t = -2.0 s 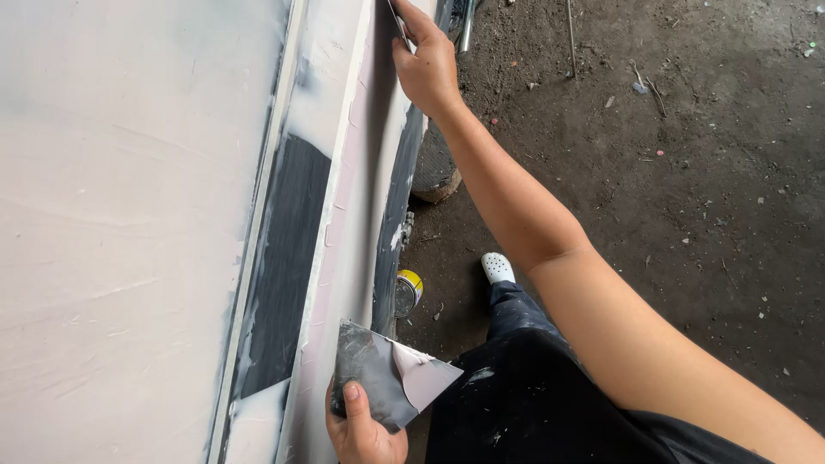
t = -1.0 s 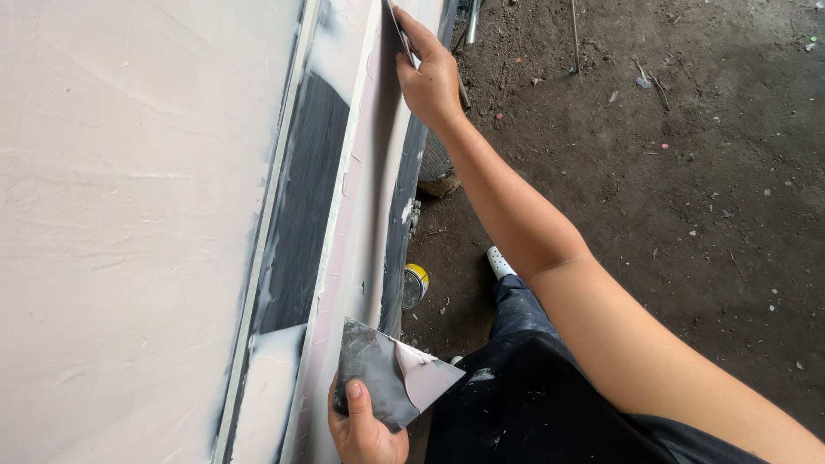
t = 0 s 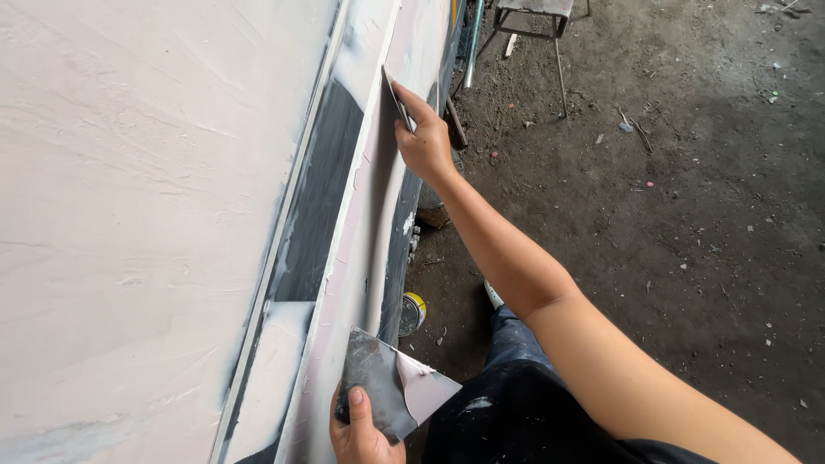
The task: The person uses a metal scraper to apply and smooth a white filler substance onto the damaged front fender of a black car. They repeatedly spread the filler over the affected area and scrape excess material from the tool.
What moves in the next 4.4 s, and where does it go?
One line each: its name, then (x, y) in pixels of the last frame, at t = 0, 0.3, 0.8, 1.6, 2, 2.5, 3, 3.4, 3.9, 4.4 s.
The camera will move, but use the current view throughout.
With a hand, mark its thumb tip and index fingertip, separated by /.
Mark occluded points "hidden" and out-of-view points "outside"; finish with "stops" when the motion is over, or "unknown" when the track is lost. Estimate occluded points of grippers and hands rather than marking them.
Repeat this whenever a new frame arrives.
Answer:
wide trapezoid metal scraper: (391, 379) (387, 380) (382, 376) (373, 396) (369, 412) (362, 430) (364, 449) (360, 462) outside outside
small flat metal spreader: (398, 101) (398, 104) (391, 119) (384, 140) (379, 149) (374, 166) (377, 176) (369, 185) (366, 211) (367, 230)
left hand: (354, 387)/(357, 360) (352, 387)/(356, 362) (343, 386)/(355, 363) (335, 406)/(346, 380) (328, 424)/(341, 397) (323, 441)/(337, 414) (323, 458)/(340, 431) outside/(338, 445) outside/(341, 451) outside/(339, 456)
right hand: (399, 122)/(396, 82) (399, 127)/(395, 85) (392, 139)/(388, 99) (385, 161)/(381, 120) (381, 173)/(376, 131) (377, 189)/(371, 149) (378, 199)/(374, 159) (372, 208)/(366, 167) (372, 232)/(363, 191) (371, 251)/(362, 211)

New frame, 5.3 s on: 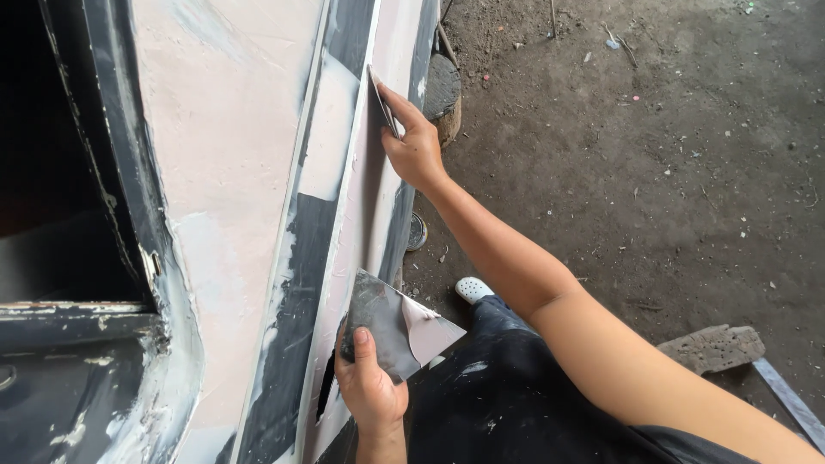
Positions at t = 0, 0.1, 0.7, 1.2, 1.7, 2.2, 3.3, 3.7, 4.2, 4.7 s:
wide trapezoid metal scraper: (394, 325) (392, 329) (381, 356) (375, 380) (376, 402) (371, 433) (392, 433) (390, 442) outside outside
small flat metal spreader: (384, 104) (384, 106) (383, 128) (380, 150) (382, 171) (380, 189) (376, 215) (378, 235) (376, 260) (375, 279)
left hand: (358, 331)/(366, 306) (356, 335)/(365, 311) (346, 364)/(355, 337) (340, 388)/(346, 356) (341, 411)/(354, 384) (335, 443)/(349, 409) (357, 447)/(355, 401) (353, 458)/(355, 411) outside/(350, 447) outside
right hand: (388, 131)/(382, 84) (387, 133)/(382, 86) (385, 152)/(380, 107) (384, 174)/(379, 129) (386, 195)/(378, 152) (384, 213)/(376, 171) (379, 237)/(373, 194) (381, 254)/(373, 214) (378, 278)/(370, 240) (377, 298)/(372, 261)

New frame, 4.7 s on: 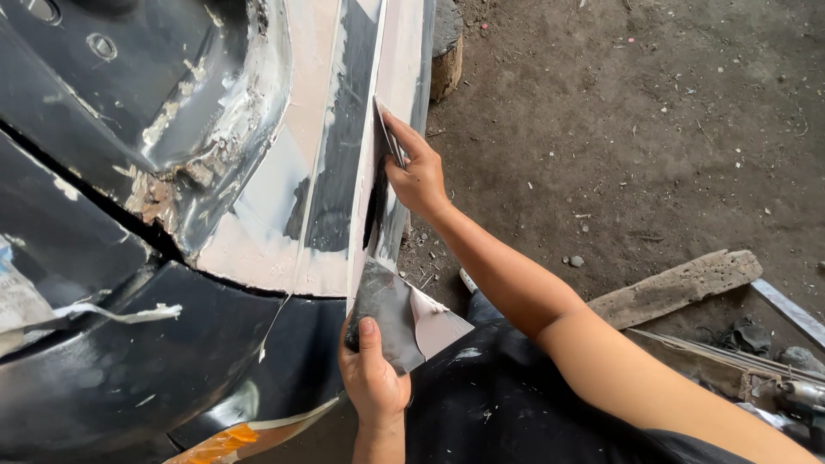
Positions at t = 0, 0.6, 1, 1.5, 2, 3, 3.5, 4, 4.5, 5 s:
wide trapezoid metal scraper: (400, 316) (396, 344) (396, 358) (398, 378) (396, 396) (384, 421) (383, 424) (383, 425) (378, 424) (331, 399)
small flat metal spreader: (389, 135) (388, 155) (388, 167) (388, 185) (385, 202) (370, 236) (366, 253) (368, 261) (367, 284) (409, 392)
left hand: (366, 321)/(376, 301) (363, 351)/(369, 323) (362, 366)/(365, 334) (364, 386)/(374, 356) (361, 406)/(372, 372) (348, 437)/(358, 403) (348, 442)/(357, 408) (347, 443)/(358, 409) (340, 443)/(348, 409) (296, 420)/(294, 389)
right hand: (391, 158)/(387, 113) (391, 177)/(384, 133) (391, 189)/(386, 146) (391, 206)/(386, 163) (385, 222)/(383, 183) (371, 257)/(367, 223) (369, 274)/(361, 244) (372, 284)/(362, 256) (375, 311)/(361, 282) (445, 402)/(407, 385)

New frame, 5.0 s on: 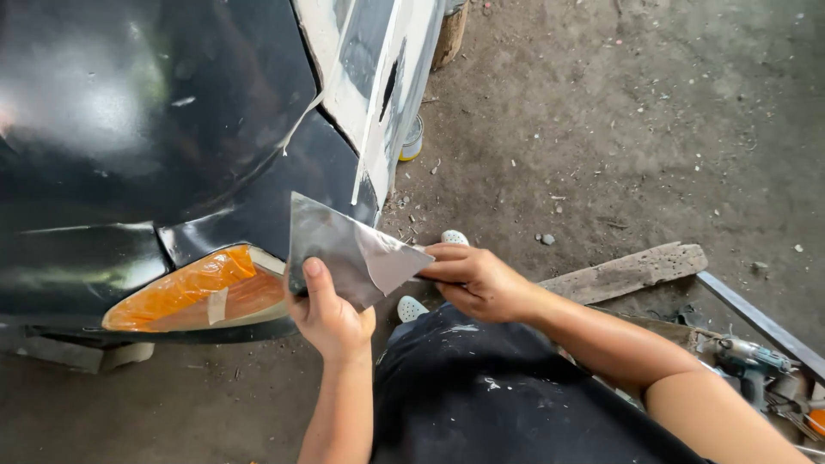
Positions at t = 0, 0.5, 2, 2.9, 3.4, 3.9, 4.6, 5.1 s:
wide trapezoid metal scraper: (346, 253) (397, 244) (397, 96) (393, 94) (408, 69) (282, 119) (309, 156) (304, 170)
small flat metal spreader: (419, 262) (443, 256) outside outside (493, 51) (426, 44) (395, 2) (371, 52)
left hand: (311, 260)/(309, 239) (377, 265)/(364, 244) (376, 91)/(367, 92) (373, 92)/(358, 91) (383, 67)/(381, 61) (272, 134)/(217, 112) (281, 153)/(262, 129) (276, 170)/(255, 147)
right hand: (451, 277)/(419, 252) (470, 287)/(432, 276) outside outside (508, 89)/(490, 59) (435, 69)/(427, 26) (406, 34)/outside (378, 84)/(375, 33)

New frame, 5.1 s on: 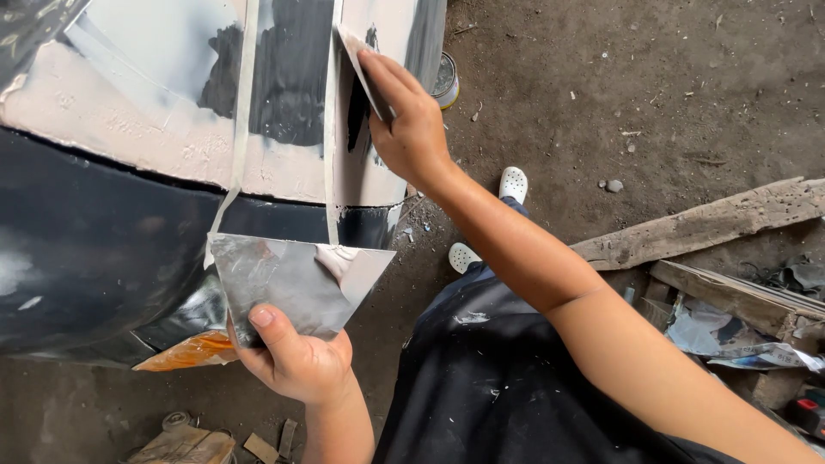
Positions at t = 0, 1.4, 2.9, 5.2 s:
wide trapezoid metal scraper: (294, 284) (283, 303) outside hidden
small flat metal spreader: (365, 75) (356, 174) outside hidden
left hand: (260, 308)/(241, 265) (250, 333)/(229, 293) outside unknown
right hand: (381, 108)/(365, 53) (357, 192)/(353, 170) outside outside

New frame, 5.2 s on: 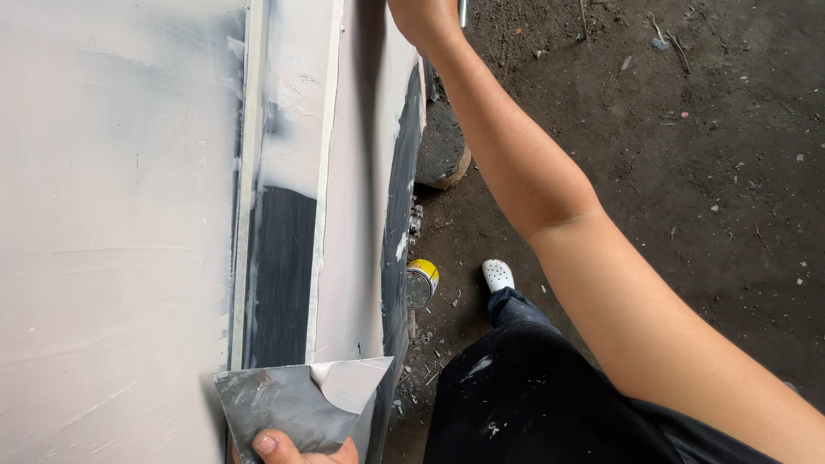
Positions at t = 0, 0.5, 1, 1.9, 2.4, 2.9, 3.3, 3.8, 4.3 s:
wide trapezoid metal scraper: hidden hidden hidden (355, 257) (296, 302) (295, 299) (322, 258) (356, 263) (336, 251)
small flat metal spreader: hidden outside (380, 15) (412, 243) (370, 16) (357, 55) (403, 247) (412, 255) (426, 206)
right hand: outside/(403, 14) outside/(397, 13) (373, 23)/outside (447, 275)/(399, 273) (380, 37)/(365, 1) (364, 82)/(350, 28) (413, 249)/(371, 224) (444, 293)/(399, 287) (456, 235)/(423, 216)

